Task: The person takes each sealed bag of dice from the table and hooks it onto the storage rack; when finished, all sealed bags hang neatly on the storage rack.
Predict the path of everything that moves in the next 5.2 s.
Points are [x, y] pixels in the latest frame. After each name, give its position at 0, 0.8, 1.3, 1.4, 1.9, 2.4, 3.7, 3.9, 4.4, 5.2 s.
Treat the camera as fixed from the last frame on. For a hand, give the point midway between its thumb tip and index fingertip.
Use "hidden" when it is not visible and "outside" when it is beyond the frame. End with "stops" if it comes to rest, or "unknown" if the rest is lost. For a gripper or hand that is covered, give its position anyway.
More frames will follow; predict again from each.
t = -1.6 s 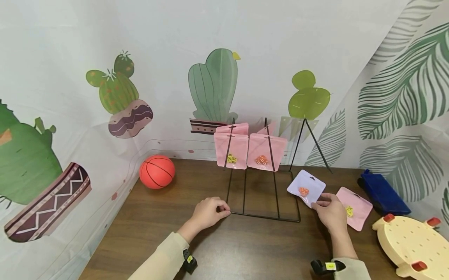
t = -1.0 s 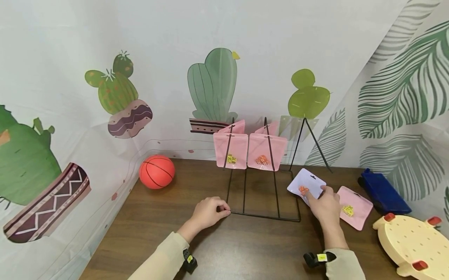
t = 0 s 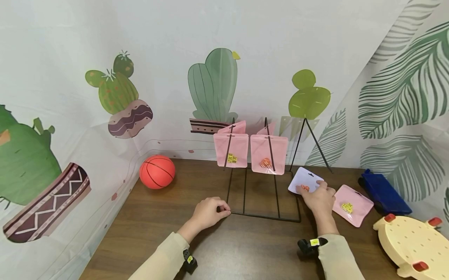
purple sealed bag with orange dice: [305, 183] [307, 183] [305, 187] [304, 186] [304, 195] [314, 199] [330, 193] [328, 193] [327, 188] [313, 160]
right hand: [311, 186] [312, 187] [316, 187] [315, 188] [312, 198] [321, 203] [333, 196] [331, 196] [330, 192] [317, 169]

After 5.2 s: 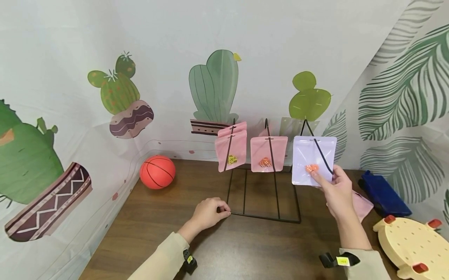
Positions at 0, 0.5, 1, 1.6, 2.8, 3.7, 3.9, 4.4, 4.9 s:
purple sealed bag with orange dice: [313, 161] [307, 148] [308, 145] [300, 145] stops
pink sealed bag with yellow dice: [360, 206] [360, 206] [360, 206] [360, 206] [347, 203] [334, 200] [335, 199] [334, 201] [332, 198]
right hand: [317, 170] [311, 158] [313, 162] [324, 176] [327, 196] [337, 198] [339, 199] [342, 199] [338, 197]

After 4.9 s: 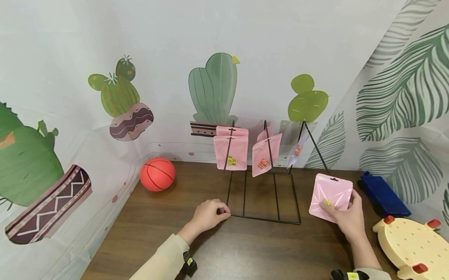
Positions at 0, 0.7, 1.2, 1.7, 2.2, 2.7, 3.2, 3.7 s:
pink sealed bag with yellow dice: [330, 198] [335, 190] [331, 197] [332, 198] [328, 193] [320, 179] [312, 163] [309, 157]
right hand: [338, 198] [335, 194] [334, 202] [333, 206] [329, 200] [324, 187] [315, 172] [312, 166]

